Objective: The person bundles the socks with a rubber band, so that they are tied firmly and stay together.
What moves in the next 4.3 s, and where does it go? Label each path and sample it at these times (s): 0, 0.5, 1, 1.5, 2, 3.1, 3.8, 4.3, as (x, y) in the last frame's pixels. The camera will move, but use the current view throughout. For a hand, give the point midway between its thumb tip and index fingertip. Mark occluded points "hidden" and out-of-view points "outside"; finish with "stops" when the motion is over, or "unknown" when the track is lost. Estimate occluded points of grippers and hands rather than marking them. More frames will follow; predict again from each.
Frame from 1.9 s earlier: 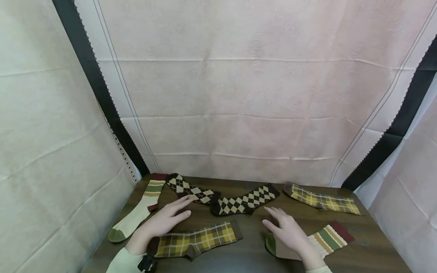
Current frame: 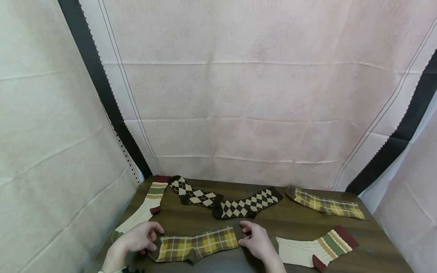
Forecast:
yellow plaid sock: (197, 246) (197, 246) (198, 246) (215, 247) stops
left hand: (157, 242) (157, 243) (163, 235) (178, 232) (178, 234) (180, 233) (181, 222) (182, 222)
right hand: (238, 232) (238, 235) (240, 239) (253, 239) (260, 245) (263, 240) (290, 207) (303, 202)

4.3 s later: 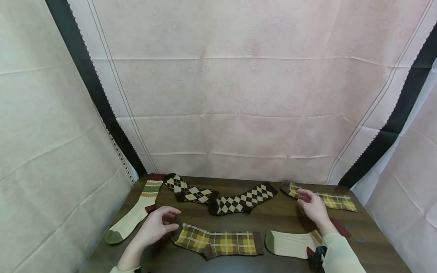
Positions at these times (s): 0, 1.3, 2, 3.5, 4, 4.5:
yellow plaid sock: (323, 199) (320, 201) (303, 208) (287, 218) stops
left hand: (178, 219) (181, 218) (224, 221) (249, 218) stops
right hand: (297, 196) (295, 205) (284, 216) (287, 209) (315, 205) unknown

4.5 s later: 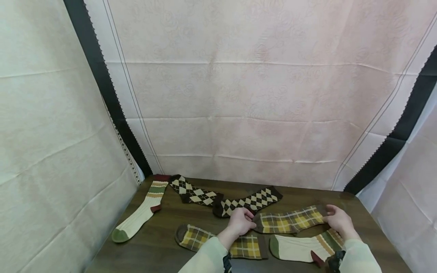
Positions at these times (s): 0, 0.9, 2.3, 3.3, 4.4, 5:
yellow plaid sock: (292, 222) (293, 221) (275, 218) (233, 231) (222, 241) (221, 244)
left hand: (254, 222) (253, 222) (232, 206) (192, 214) (182, 222) (183, 225)

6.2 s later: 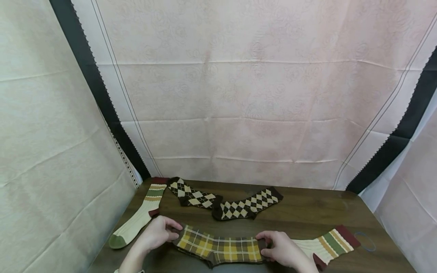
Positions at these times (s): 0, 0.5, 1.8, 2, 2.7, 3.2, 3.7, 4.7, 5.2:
left hand: (179, 234) (177, 235) (176, 234) (178, 229) (233, 230) (266, 241) (273, 243) (275, 246) (272, 246)
right hand: (256, 246) (257, 245) (261, 242) (262, 241) (290, 229) (321, 228) (349, 234) (349, 236) (351, 233)

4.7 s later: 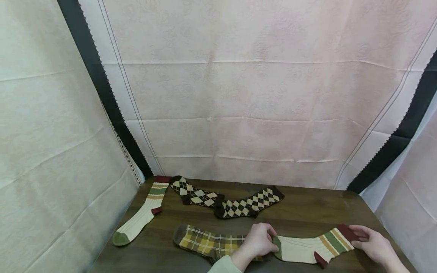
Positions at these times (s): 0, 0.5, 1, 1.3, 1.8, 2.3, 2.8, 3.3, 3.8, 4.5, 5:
cream sock with stripes: (316, 247) (316, 248) (316, 249) (316, 249) (316, 248) (313, 242) (303, 232) (276, 230) (251, 232) (234, 233) (224, 235)
left hand: (276, 244) (274, 244) (277, 242) (275, 241) (274, 240) (273, 235) (259, 221) (230, 220) (208, 220) (194, 214) (186, 216)
right hand: (350, 235) (352, 232) (353, 230) (352, 235) (350, 233) (353, 230) (345, 226) (319, 226) (294, 228) (274, 230) (264, 230)

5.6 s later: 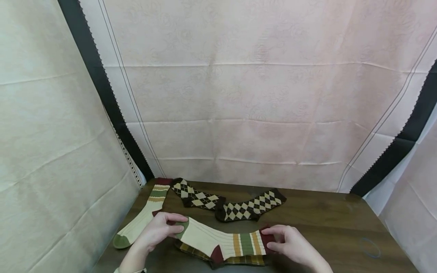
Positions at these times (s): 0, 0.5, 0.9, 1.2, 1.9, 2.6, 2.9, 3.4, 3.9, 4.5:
left hand: (185, 224) (185, 228) (184, 231) (184, 232) (181, 234) (177, 234) (177, 232) (179, 235) (180, 231) (161, 203)
right hand: (261, 239) (259, 242) (259, 244) (259, 246) (258, 251) (260, 247) (261, 248) (262, 249) (263, 249) (266, 238)

